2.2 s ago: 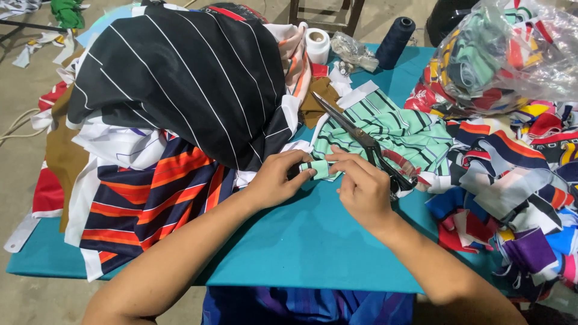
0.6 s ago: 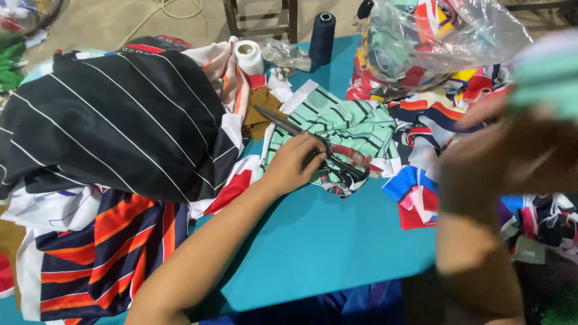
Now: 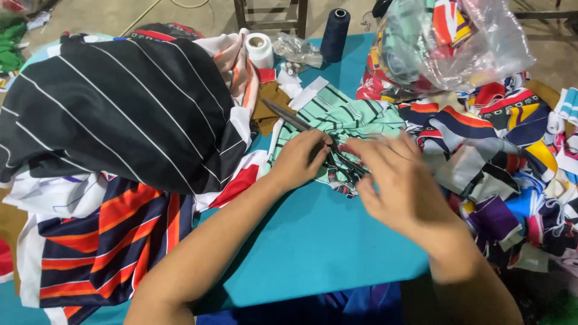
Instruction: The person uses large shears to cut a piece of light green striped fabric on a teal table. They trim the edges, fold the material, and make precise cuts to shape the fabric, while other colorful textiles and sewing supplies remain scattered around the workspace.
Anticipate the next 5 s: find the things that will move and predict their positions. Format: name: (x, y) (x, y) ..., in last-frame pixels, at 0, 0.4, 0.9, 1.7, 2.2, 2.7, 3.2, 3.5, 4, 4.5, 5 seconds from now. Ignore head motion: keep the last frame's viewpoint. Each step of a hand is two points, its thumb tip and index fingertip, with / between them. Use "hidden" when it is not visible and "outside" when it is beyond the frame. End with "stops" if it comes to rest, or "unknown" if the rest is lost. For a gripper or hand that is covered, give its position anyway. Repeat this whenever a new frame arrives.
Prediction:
large black shears: (321, 141) (314, 138) (313, 135) (370, 101) (364, 111) (370, 109) (371, 108) (369, 108) (371, 108) (360, 118) (369, 115)
light green striped fabric with white border: (343, 122) (343, 122) (343, 122) (320, 138) (328, 150) (329, 152) (316, 134) (316, 126) (320, 146) (322, 167) (320, 169)
left hand: (327, 149)/(330, 145) (318, 136)/(317, 133) (312, 129)/(309, 122) (340, 183)/(331, 180) (321, 149)/(304, 124) (317, 136)/(309, 130) (339, 180)/(334, 164) (326, 153)/(324, 151) (335, 160)/(304, 179) (306, 128)/(293, 129) (293, 141)/(280, 130)
right hand: (369, 177)/(346, 144) (348, 110)/(326, 87) (317, 149)/(316, 128) (358, 106)/(368, 97) (357, 116)/(364, 110) (361, 112)/(370, 107) (357, 109)/(368, 100) (357, 112)/(367, 105) (359, 110)/(368, 104) (345, 125)/(361, 108) (364, 124)/(376, 129)

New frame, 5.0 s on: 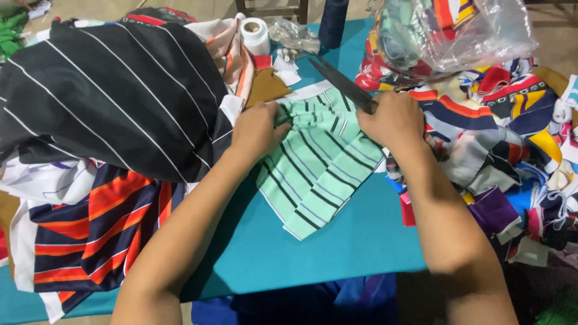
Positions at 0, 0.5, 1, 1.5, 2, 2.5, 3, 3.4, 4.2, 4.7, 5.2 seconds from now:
large black shears: (366, 102) (355, 109) (352, 108) (344, 117) (356, 104) (353, 110) (312, 143) (293, 155) (279, 127) (282, 131) (298, 113)
light green striped fabric with white border: (316, 158) (312, 160) (307, 142) (282, 120) (281, 149) (281, 151) (253, 138) stops
left hand: (288, 130)/(275, 118) (286, 121)/(294, 112) (304, 154)/(304, 129) (307, 183)/(305, 175) (288, 164)/(291, 152) (293, 188)/(286, 141) (295, 167)/(290, 166) (289, 155)/(292, 160) (249, 118)/(268, 128) (251, 120)/(269, 130) (282, 143)/(285, 139)
right hand: (361, 112)/(373, 117) (350, 116)/(356, 107) (344, 112)/(354, 108) (338, 122)/(346, 124) (351, 114)/(359, 104) (353, 119)/(356, 110) (307, 148)/(311, 132) (301, 158)/(293, 136) (313, 142)/(303, 121) (331, 153)/(304, 117) (329, 154)/(320, 115)

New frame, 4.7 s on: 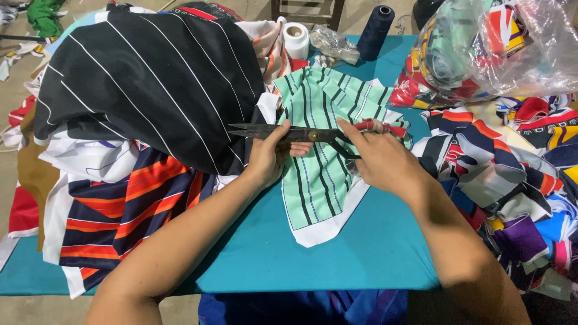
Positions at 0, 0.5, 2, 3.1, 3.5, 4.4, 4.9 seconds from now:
large black shears: (318, 135) (334, 120) (380, 84) (385, 82) (350, 94) (340, 110) (342, 110)
light green striped fabric with white border: (325, 155) (325, 155) (340, 152) (334, 143) stops
left hand: (289, 121)/(304, 133) (321, 147)/(322, 144) (319, 166)/(320, 149) (320, 120)/(326, 99) (329, 150)/(326, 125) stops
right hand: (365, 163)/(341, 124) (361, 164)/(357, 125) (374, 135)/(393, 112) (363, 125)/(384, 107) (357, 140)/(364, 114) (363, 148)/(360, 122) (363, 147)/(361, 121)

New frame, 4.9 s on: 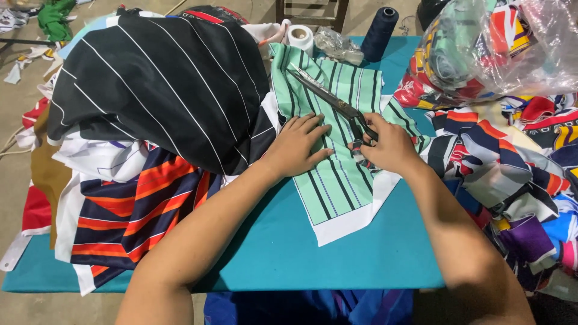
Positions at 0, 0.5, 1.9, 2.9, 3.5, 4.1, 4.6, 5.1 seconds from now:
large black shears: (346, 109) (347, 109) (402, 75) (429, 76) (411, 77) (378, 92) (392, 91) (350, 114)
light green striped fabric with white border: (336, 138) (337, 140) (338, 128) (355, 139) (353, 149) (346, 129) (349, 131) (338, 134)
left hand: (332, 151)/(329, 128) (331, 151)/(330, 128) (363, 211)/(367, 184) (409, 197)/(408, 199) (377, 86)/(379, 63) (321, 162)/(327, 150) (325, 174)/(318, 139) (300, 141)/(293, 142)
right hand: (368, 147)/(365, 120) (366, 147)/(366, 120) (403, 128)/(419, 98) (430, 126)/(452, 92) (414, 126)/(433, 98) (384, 139)/(395, 109) (402, 142)/(412, 111) (375, 156)/(373, 125)

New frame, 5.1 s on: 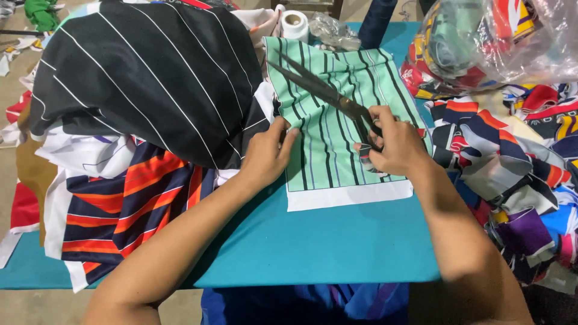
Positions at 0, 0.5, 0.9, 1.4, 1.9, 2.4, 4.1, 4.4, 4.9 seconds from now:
large black shears: (347, 106) (361, 97) (371, 92) (367, 97) (395, 114) (396, 117) (363, 254) (354, 259) (343, 249)
light green striped fabric with white border: (334, 126) (340, 120) (344, 120) (332, 116) (338, 116) (341, 116) (348, 113) (349, 114) (344, 111)
left hand: (295, 134)/(288, 135) (312, 168)/(331, 167) (315, 160)/(330, 159) (311, 155)/(325, 156) (306, 165)/(328, 161) (311, 168)/(332, 169) (315, 160)/(316, 131) (316, 164)/(317, 130) (308, 158)/(308, 122)
right hand: (372, 149)/(370, 116) (386, 144)/(380, 112) (389, 139)/(387, 106) (356, 141)/(366, 116) (377, 155)/(395, 134) (380, 166)/(396, 142) (385, 289)/(368, 278) (389, 304)/(350, 253) (388, 318)/(337, 251)

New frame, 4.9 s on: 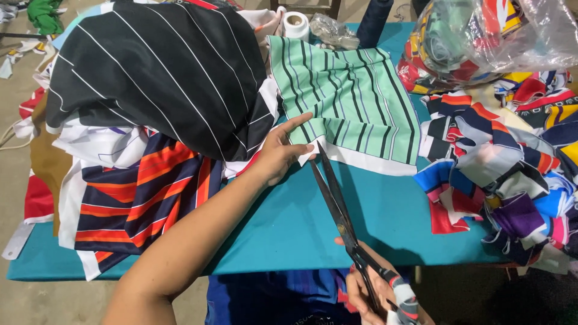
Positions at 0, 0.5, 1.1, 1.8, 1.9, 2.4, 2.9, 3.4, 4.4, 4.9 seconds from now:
large black shears: (347, 235) (437, 214) (380, 107) (399, 105) (394, 106) (360, 143) (343, 147) (332, 132) (333, 136) (333, 136)
light green striped fabric with white border: (346, 104) (345, 104) (341, 101) (338, 95) (335, 92) (336, 90) (338, 89) (339, 87) stops
left hand: (312, 149)/(311, 115) (312, 142)/(312, 115) (318, 150)/(329, 136) (328, 136)/(347, 131) (326, 123)/(341, 113) (297, 94)/(291, 71) (298, 93)/(288, 68) (296, 93)/(281, 65) (303, 102)/(294, 59) (303, 105)/(297, 60)
right hand: (391, 297)/(341, 237) (430, 282)/(441, 223) (363, 143)/(386, 114) (375, 144)/(391, 115) (391, 132)/(365, 131) (401, 154)/(355, 151) (375, 153)/(341, 173) (370, 136)/(336, 173) (354, 158)/(343, 170) (348, 159)/(339, 159)

